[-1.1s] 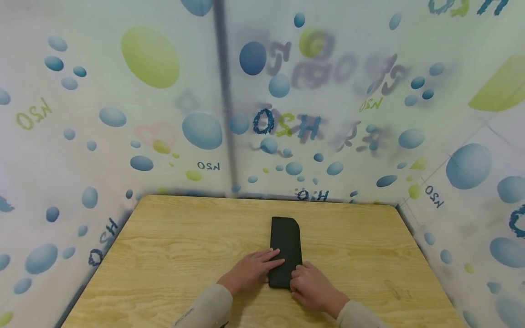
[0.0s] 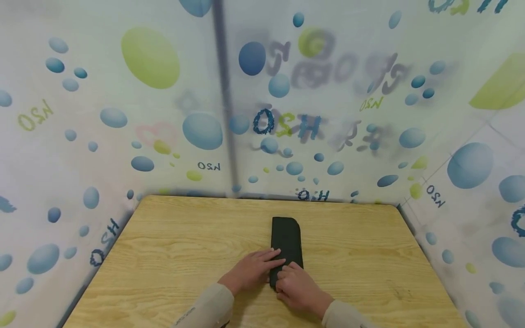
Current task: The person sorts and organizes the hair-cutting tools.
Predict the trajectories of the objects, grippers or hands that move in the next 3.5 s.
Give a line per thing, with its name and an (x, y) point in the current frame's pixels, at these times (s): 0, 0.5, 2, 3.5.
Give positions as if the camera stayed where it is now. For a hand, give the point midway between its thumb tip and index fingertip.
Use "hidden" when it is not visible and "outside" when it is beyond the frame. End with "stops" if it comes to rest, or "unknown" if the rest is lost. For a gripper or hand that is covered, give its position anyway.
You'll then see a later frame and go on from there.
left hand: (274, 270) (274, 269) (287, 263) (270, 267)
right hand: (273, 297) (271, 296) (313, 263) (330, 251)

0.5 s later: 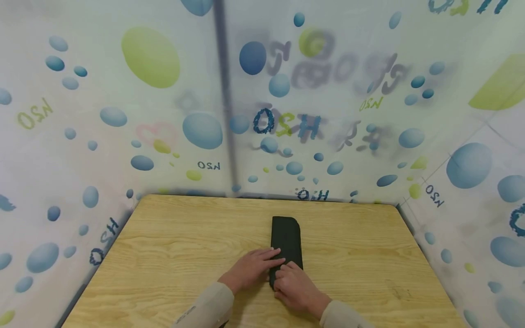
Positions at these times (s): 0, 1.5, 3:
left hand: (273, 268) (287, 263) (270, 266)
right hand: (271, 296) (313, 262) (329, 250)

